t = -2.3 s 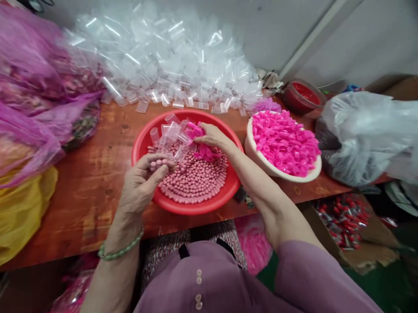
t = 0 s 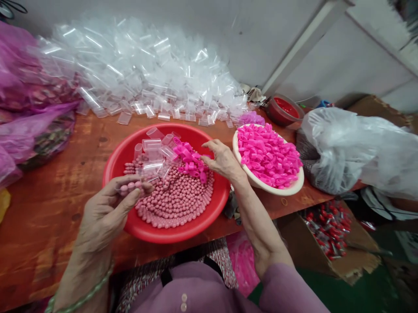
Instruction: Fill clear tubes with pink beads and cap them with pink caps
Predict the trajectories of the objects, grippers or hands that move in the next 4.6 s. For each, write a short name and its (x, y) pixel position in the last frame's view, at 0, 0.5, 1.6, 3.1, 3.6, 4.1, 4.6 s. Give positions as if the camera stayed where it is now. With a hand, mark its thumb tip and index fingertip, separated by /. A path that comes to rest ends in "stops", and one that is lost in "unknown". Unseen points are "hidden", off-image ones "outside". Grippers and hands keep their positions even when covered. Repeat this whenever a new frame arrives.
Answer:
handful of pink caps: hidden (252, 147) (264, 141) hidden hidden hidden hidden
handful of pink caps: hidden hidden hidden (263, 138) (281, 136) (198, 158) hidden
right hand: (203, 155)/(201, 147) (246, 152)/(247, 140) (256, 144)/(257, 141) (256, 135)/(260, 134) (271, 125)/(278, 133) (195, 139)/(200, 145) (253, 196)/(258, 178)

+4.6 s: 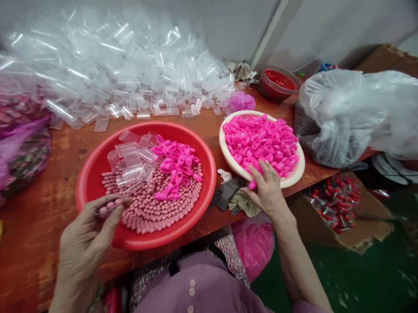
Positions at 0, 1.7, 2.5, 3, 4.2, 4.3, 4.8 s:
clear tube filled with pink beads: hidden (82, 253) (94, 195) (109, 192) (126, 228) (126, 228) (131, 230)
pink cap: hidden (166, 135) (202, 129) (149, 171) (159, 210) (159, 208) (156, 201)
right hand: (244, 186)/(247, 166) (164, 145)/(159, 142) (199, 134)/(200, 134) (149, 178)/(143, 172) (147, 224)/(162, 207) (151, 220)/(160, 200) (153, 207)/(154, 187)

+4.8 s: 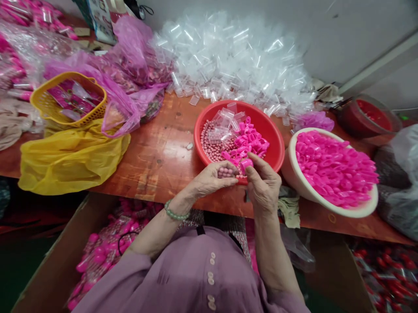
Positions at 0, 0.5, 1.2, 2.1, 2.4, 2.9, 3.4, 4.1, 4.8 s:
clear tube filled with pink beads: (226, 173) (224, 181) (221, 176) (225, 181) (225, 182) (224, 180) (224, 182) (225, 181) (226, 193)
pink cap: (246, 163) (227, 163) (226, 163) (229, 171) (229, 172) (228, 169) (226, 172) (229, 169) (228, 182)
left hand: (245, 183)/(237, 174) (236, 162)/(230, 179) (219, 147)/(232, 172) (224, 148)/(236, 183) (225, 149)/(232, 183) (221, 148)/(233, 182) (224, 149)/(228, 184) (229, 155)/(236, 179) (228, 170)/(230, 194)
right hand: (244, 166)/(248, 154) (228, 166)/(230, 163) (209, 189)/(223, 157) (233, 172)/(231, 169) (232, 173)/(231, 170) (231, 169)/(231, 168) (229, 172)/(228, 175) (217, 186)/(226, 159) (220, 198)/(225, 174)

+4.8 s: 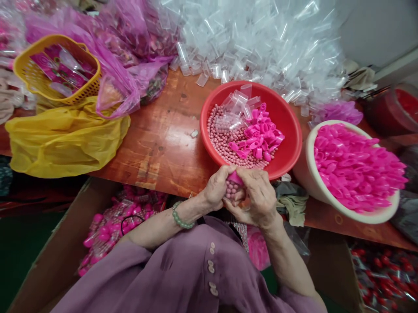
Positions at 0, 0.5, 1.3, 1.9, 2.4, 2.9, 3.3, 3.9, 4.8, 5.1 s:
clear tube filled with pink beads: (232, 190) (126, 218) hidden hidden hidden hidden hidden hidden hidden hidden
pink cap: (235, 177) (130, 209) hidden hidden hidden hidden hidden hidden hidden hidden
clear tube filled with pink beads: hidden hidden hidden (222, 142) (229, 140) (228, 133) (229, 132) (230, 135) (233, 141) (234, 139)
pink cap: hidden hidden hidden hidden hidden hidden (237, 151) (245, 148) (241, 148) (265, 138)
left hand: (236, 164)/(237, 191) (138, 199)/(145, 207) (166, 182)/(170, 178) (226, 154)/(229, 134) (240, 150)/(239, 147) (237, 147)/(237, 137) (236, 146)/(234, 139) (250, 147)/(239, 133) (248, 156)/(245, 141) (247, 151)/(241, 146)
right hand: (225, 194)/(234, 170) (225, 174)/(231, 166) (224, 153)/(231, 150) (230, 147)/(225, 136) (235, 146)/(246, 144) (231, 162)/(228, 154) (235, 154)/(234, 152) (248, 151)/(244, 146) (241, 150)/(240, 144) (264, 136)/(261, 129)

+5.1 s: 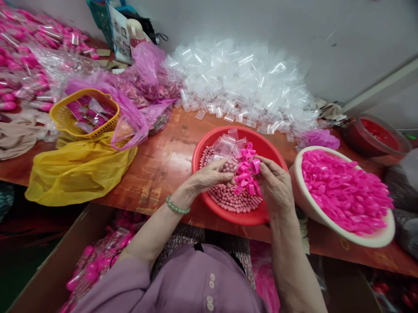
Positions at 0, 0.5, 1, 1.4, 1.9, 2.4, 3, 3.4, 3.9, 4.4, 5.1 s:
pink cap: (255, 165) (241, 164) (245, 166) (244, 163) (245, 163) (239, 162) (239, 163) (245, 163) (234, 159) (231, 158) (230, 158)
left hand: (241, 178)/(236, 172) (243, 183)/(240, 179) (241, 181)/(241, 174) (237, 186)/(242, 170) (240, 175)/(241, 171) (240, 174)/(240, 173) (239, 174)/(236, 172) (238, 171)/(237, 167) (241, 174)/(238, 168) (235, 173)/(236, 169) (236, 169)/(237, 168)
right hand: (254, 164)/(252, 158) (244, 163)/(241, 161) (250, 166)/(246, 163) (247, 164)/(243, 159) (247, 166)/(246, 159) (240, 164)/(239, 159) (241, 166)/(238, 161) (248, 165)/(246, 160) (234, 160)/(236, 155) (233, 159)/(234, 156) (223, 176)/(229, 152)

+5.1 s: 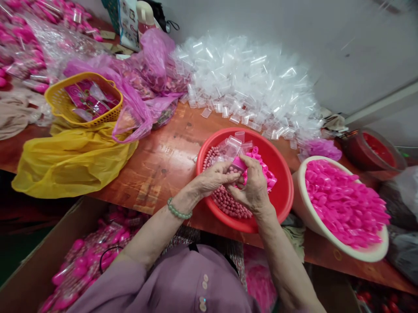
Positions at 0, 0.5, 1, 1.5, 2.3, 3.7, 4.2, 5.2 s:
clear tube filled with pink beads: (234, 172) (232, 178) (258, 195) (235, 187) (233, 191) (220, 179) hidden hidden
pink cap: (239, 163) (239, 166) (265, 184) (244, 173) (238, 177) (221, 169) (98, 219) hidden
left hand: (247, 176)/(245, 173) (240, 162)/(241, 176) (268, 160)/(256, 195) (243, 152)/(252, 181) (238, 160)/(247, 179) (229, 153)/(240, 167) (114, 211)/(120, 209) (142, 209)/(144, 214)
right hand: (228, 180)/(238, 156) (226, 180)/(237, 159) (225, 192)/(258, 168) (223, 190)/(246, 166) (223, 196)/(242, 165) (231, 190)/(232, 188) (232, 191)/(233, 189) (216, 168)/(216, 161)

